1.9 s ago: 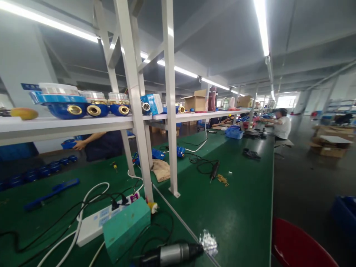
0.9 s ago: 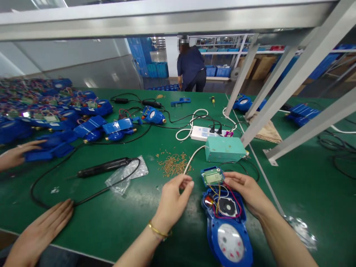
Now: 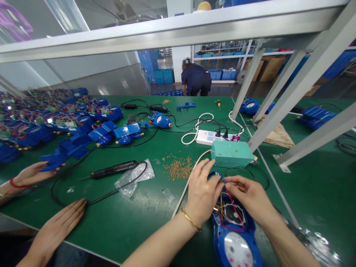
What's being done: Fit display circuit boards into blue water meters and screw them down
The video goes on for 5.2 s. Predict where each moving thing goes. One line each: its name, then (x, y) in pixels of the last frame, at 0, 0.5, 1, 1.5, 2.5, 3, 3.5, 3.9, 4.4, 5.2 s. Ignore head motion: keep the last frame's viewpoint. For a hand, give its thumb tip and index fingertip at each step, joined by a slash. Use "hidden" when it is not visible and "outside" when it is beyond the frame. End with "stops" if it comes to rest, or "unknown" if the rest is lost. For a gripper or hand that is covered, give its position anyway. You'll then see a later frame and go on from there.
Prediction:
display circuit board in blue holder: (217, 180) (218, 179) (219, 182) (219, 186) (222, 182) (228, 179) (230, 181) (231, 182) (228, 184) (233, 183)
left hand: (221, 182)/(222, 179) (220, 181)/(223, 181) (219, 187)/(222, 189) (165, 193)/(165, 195) (210, 193)/(210, 189) (222, 189)/(216, 186) (224, 190)/(225, 198) (227, 193)/(223, 199) (222, 197)/(214, 196) (224, 190)/(218, 195)
right hand: (224, 185)/(224, 182) (224, 186)/(224, 184) (225, 186)/(226, 184) (229, 190)/(229, 184) (234, 189)/(235, 183) (235, 190)/(236, 185) (237, 194)/(238, 187) (236, 195)/(239, 190) (234, 196)/(239, 190) (238, 195)/(241, 191)

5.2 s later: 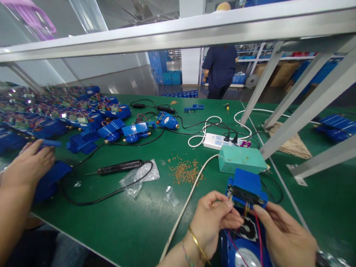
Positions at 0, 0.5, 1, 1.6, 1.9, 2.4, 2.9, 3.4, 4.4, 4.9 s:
left hand: (238, 200)/(229, 204) (239, 199)/(230, 206) (240, 198)/(232, 206) (242, 199)/(233, 208) (243, 200)/(234, 208) (242, 202)/(231, 205) (241, 201)/(234, 207) (239, 204)/(232, 175) (234, 208)/(234, 180) (231, 206)/(231, 181)
right hand: (252, 206)/(254, 202) (253, 206)/(257, 203) (253, 205)/(258, 203) (253, 206)/(259, 203) (253, 206)/(259, 202) (254, 205)/(259, 201) (258, 202)/(260, 201) (256, 201)/(252, 200) (263, 199)/(259, 190) (249, 226)/(248, 211)

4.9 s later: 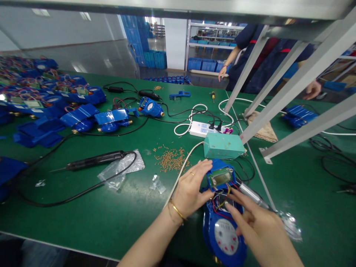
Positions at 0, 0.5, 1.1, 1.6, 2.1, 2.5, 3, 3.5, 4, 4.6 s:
right hand: (228, 204)/(228, 191) (232, 192)/(224, 192) (229, 194)/(227, 193) (229, 192)/(227, 193) (227, 193)/(227, 195) (227, 193)/(226, 193) (230, 191)/(229, 193) stops

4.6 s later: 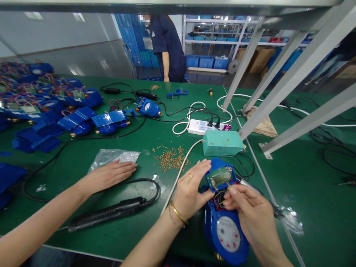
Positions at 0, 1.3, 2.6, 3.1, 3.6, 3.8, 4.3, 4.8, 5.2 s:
left hand: (213, 187)/(214, 167) (214, 187)/(213, 168) (217, 187)/(215, 168) (216, 188)/(214, 167) (214, 188)/(210, 166) (215, 189)/(209, 167) (218, 190)/(210, 168) (223, 194)/(214, 173) (231, 201)/(224, 175)
right hand: (229, 191)/(229, 191) (231, 188)/(230, 189) (231, 188)/(231, 189) (231, 189)/(230, 189) (229, 191)/(228, 187) (229, 190)/(227, 188) (228, 191)/(226, 191) (226, 190)/(227, 196) (226, 195)/(226, 199)

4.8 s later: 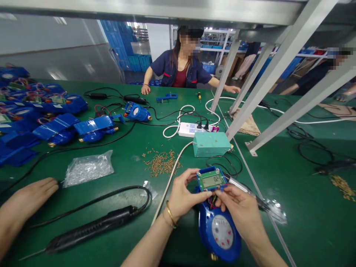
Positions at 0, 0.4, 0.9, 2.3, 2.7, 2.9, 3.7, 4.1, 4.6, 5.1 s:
display circuit board in blue holder: (211, 179) (213, 183) (212, 181) (209, 179) (212, 183) (212, 185) (211, 185) (218, 193) (217, 191) (214, 188)
left hand: (212, 195)/(203, 174) (220, 200)/(212, 176) (220, 198)/(211, 177) (217, 192)/(208, 172) (220, 197)/(211, 175) (222, 202)/(212, 179) (220, 201)/(212, 177) (223, 208)/(220, 179) (224, 208)/(220, 179) (223, 206)/(216, 176)
right hand: (214, 190)/(216, 196) (214, 195)/(216, 199) (214, 196)/(213, 200) (216, 197)/(223, 193) (215, 196)/(213, 205) (215, 195)/(212, 201) (236, 201)/(236, 197) (235, 203)/(241, 210) (237, 197)/(241, 201) (228, 193)/(226, 197)

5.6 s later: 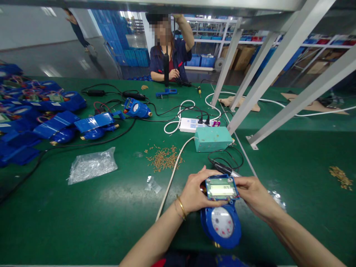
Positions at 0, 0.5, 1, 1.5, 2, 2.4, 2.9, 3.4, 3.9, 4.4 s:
display circuit board in blue holder: (221, 188) (225, 199) (223, 198) (222, 194) (222, 193) (222, 190) (225, 192) (224, 195) (220, 194) (221, 195)
left hand: (229, 206)/(224, 177) (227, 214)/(225, 184) (230, 215)/(224, 183) (235, 217)/(221, 181) (234, 213)/(220, 180) (232, 206)/(219, 179) (223, 195)/(220, 185) (217, 191)/(219, 185) stops
right hand: (225, 187)/(221, 191) (236, 201)/(226, 195) (234, 197)/(228, 198) (232, 192)/(226, 195) (239, 194)/(230, 194) (230, 201)/(225, 191) (230, 205)/(227, 194) (230, 206)/(230, 190) (235, 202)/(229, 190) (233, 194)/(228, 191)

